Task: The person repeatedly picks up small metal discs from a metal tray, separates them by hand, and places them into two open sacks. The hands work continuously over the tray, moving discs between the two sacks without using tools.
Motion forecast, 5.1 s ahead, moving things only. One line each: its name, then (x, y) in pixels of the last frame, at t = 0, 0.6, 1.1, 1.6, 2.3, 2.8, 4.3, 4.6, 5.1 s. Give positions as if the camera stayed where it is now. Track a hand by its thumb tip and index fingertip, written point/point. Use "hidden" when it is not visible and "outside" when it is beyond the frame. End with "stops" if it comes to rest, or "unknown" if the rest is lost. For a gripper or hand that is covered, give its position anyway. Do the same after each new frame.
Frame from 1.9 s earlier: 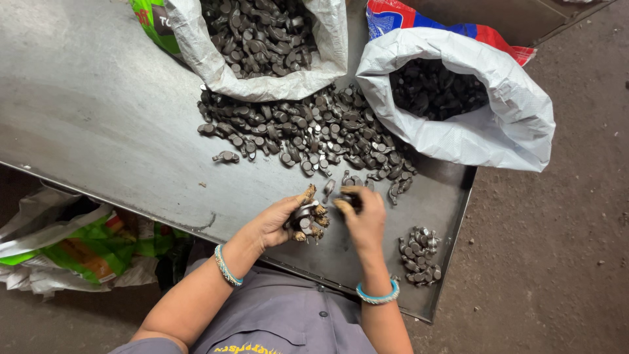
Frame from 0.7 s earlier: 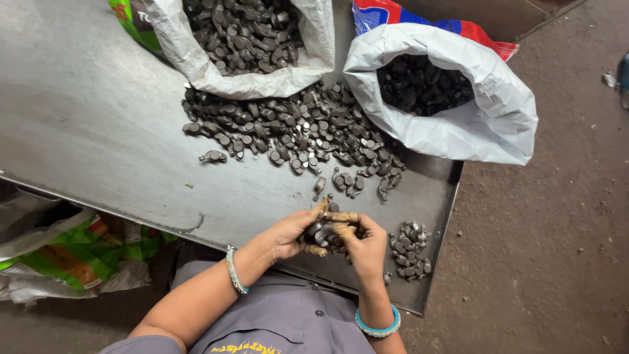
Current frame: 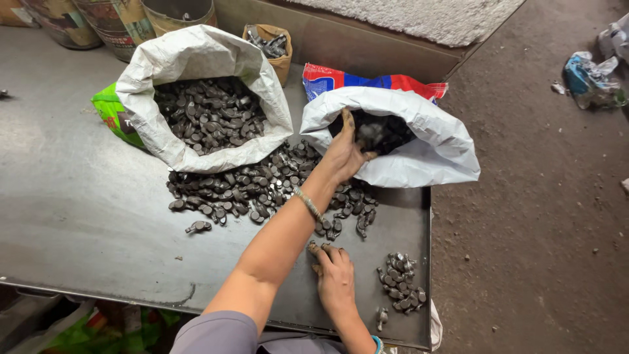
small bunch of dark metal pieces: hidden (299, 242) (308, 258) (304, 245) (318, 249) (311, 253) hidden hidden hidden
left hand: (350, 102)/(376, 109) (315, 245)/(318, 234) (316, 247)/(323, 246) (296, 225)/(312, 227) (315, 237)/(324, 227) (323, 248)/(323, 231) (274, 260)/(258, 220) (303, 267)/(293, 226) (338, 274)/(338, 262)
right hand: (317, 269)/(315, 248) (347, 257)/(342, 243) (352, 263)/(346, 252) (334, 234)/(333, 216) (324, 262)/(333, 247) (339, 260)/(341, 249) (352, 264)/(353, 250) (355, 264)/(353, 250) (365, 266)/(364, 254)

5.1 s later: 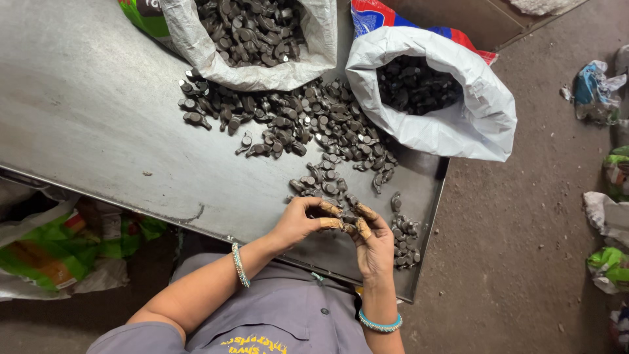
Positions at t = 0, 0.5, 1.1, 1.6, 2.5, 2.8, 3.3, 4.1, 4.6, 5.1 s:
handful of dark metal discs: (316, 211) (320, 224) (315, 232) (317, 216) (298, 209) hidden hidden (309, 220) (312, 228) (311, 237)
left hand: (338, 223)/(339, 212) (337, 221)/(336, 221) (329, 207)/(332, 222) (338, 228)/(329, 210) (318, 222)/(307, 198) (290, 215)/(281, 171) (297, 214)/(288, 184) (331, 216)/(327, 212) (324, 215)/(318, 224) (326, 212)/(329, 228)
right hand: (361, 220)/(363, 209) (362, 224)/(358, 215) (348, 212)/(354, 195) (356, 218)/(357, 205) (387, 221)/(395, 215) (399, 216)/(407, 209) (344, 200)/(346, 182) (350, 221)/(348, 211) (347, 223)/(341, 217) (354, 218)/(338, 226)

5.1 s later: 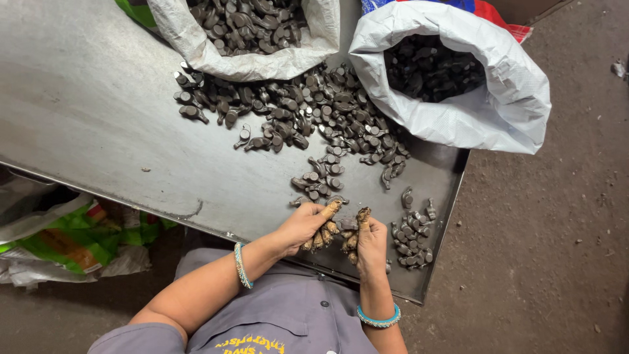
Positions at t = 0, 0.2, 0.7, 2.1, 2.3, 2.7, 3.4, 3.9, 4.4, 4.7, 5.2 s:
handful of dark metal discs: (319, 231) (320, 232) (306, 206) (323, 224) (323, 224) (321, 225) (300, 200) (313, 207) (308, 218) (278, 186) (293, 194)
left hand: (335, 206)/(337, 222) (336, 207)/(339, 223) (315, 187)/(319, 197) (335, 211)/(332, 218) (336, 214)/(333, 219) (337, 218)/(331, 221) (316, 207)/(311, 189) (323, 217)/(322, 198) (316, 191)/(327, 201) (297, 186)/(295, 172) (307, 195)/(300, 183)
right hand: (364, 213)/(348, 220) (363, 211)/(348, 223) (336, 214)/(348, 195) (362, 216)/(360, 208) (363, 218)/(362, 210) (357, 224)/(357, 213) (336, 229)/(350, 205) (358, 224)/(363, 212) (354, 212)/(348, 197) (357, 208)/(358, 193) (370, 208)/(382, 198)

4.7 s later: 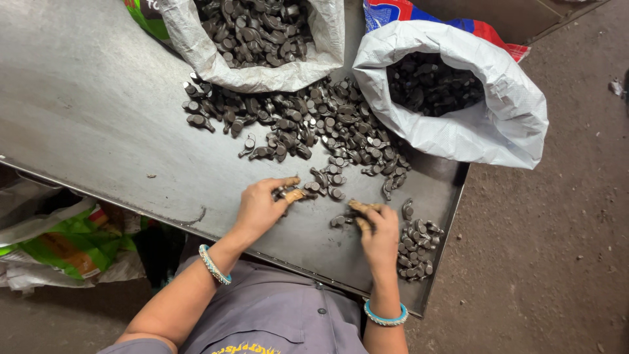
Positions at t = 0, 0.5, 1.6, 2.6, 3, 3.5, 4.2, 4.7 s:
handful of dark metal discs: (280, 195) (294, 203) (305, 218) (319, 232) (305, 221) (300, 206) (319, 231) (311, 224)
left hand: (298, 195)/(297, 182) (308, 205)/(301, 193) (316, 203)/(318, 203) (334, 230)/(332, 229) (323, 220)/(325, 211) (311, 195)/(315, 185) (333, 222)/(329, 226) (316, 202)/(326, 211)
right hand: (358, 219)/(359, 204) (370, 220)/(383, 209) (343, 226)/(351, 211) (355, 238)/(360, 223) (415, 233)/(424, 225) (330, 228)/(319, 213) (357, 232)/(362, 218) (340, 223)/(346, 214)

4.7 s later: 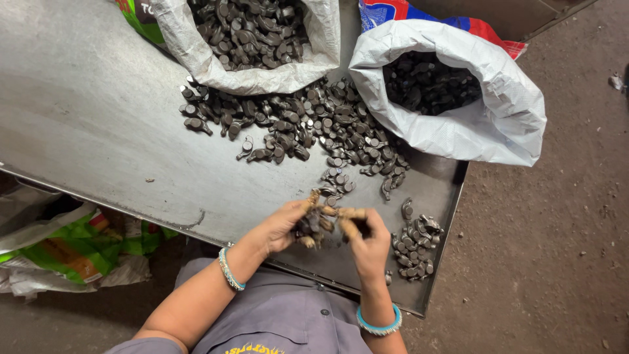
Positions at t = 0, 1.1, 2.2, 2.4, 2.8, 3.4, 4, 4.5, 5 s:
small dark metal disc with tabs: hidden hidden hidden hidden hidden (375, 220) (427, 231) hidden hidden
small dark metal disc with tabs: hidden hidden hidden hidden hidden (342, 211) (342, 211) (343, 209) (367, 219)
left hand: (315, 202)/(326, 212) (332, 221)/(339, 208) (391, 166)/(389, 140) (346, 193)/(353, 160) (317, 202)/(330, 182) (312, 210)/(313, 174) (305, 213)/(312, 175) (315, 210)/(317, 181) (326, 215)/(323, 185)
right hand: (340, 223)/(346, 214) (377, 225)/(375, 211) (378, 200)/(394, 189) (368, 187)/(391, 174) (353, 228)/(368, 208) (361, 219)/(374, 209) (417, 237)/(430, 233) (331, 213)/(350, 198) (376, 214)/(367, 207)

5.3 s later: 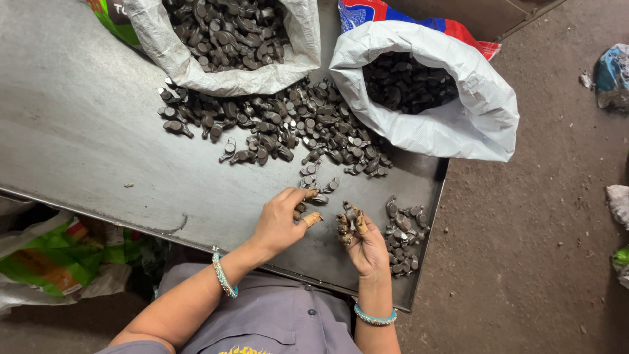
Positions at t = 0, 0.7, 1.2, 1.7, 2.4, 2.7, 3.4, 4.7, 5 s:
small dark metal disc with tabs: (351, 217) (409, 227) hidden hidden hidden hidden hidden hidden hidden
small bunch of dark metal discs: hidden hidden hidden hidden hidden (310, 213) (309, 226) (305, 221) (305, 228)
left hand: (316, 217)/(314, 193) (310, 216)/(311, 172) (307, 193)/(325, 164) (305, 181)/(320, 167) (299, 202)/(299, 177) (332, 222)/(334, 205) (319, 202)/(325, 215) (323, 223)/(322, 214) (324, 213)/(321, 225)
right hand: (360, 213)/(351, 205) (410, 230)/(418, 224) (348, 156)/(394, 130) (335, 185)/(362, 149) (340, 221)/(356, 208) (350, 231)/(355, 221) (333, 227)/(338, 213) (345, 223)/(345, 215) (343, 220)/(341, 218)

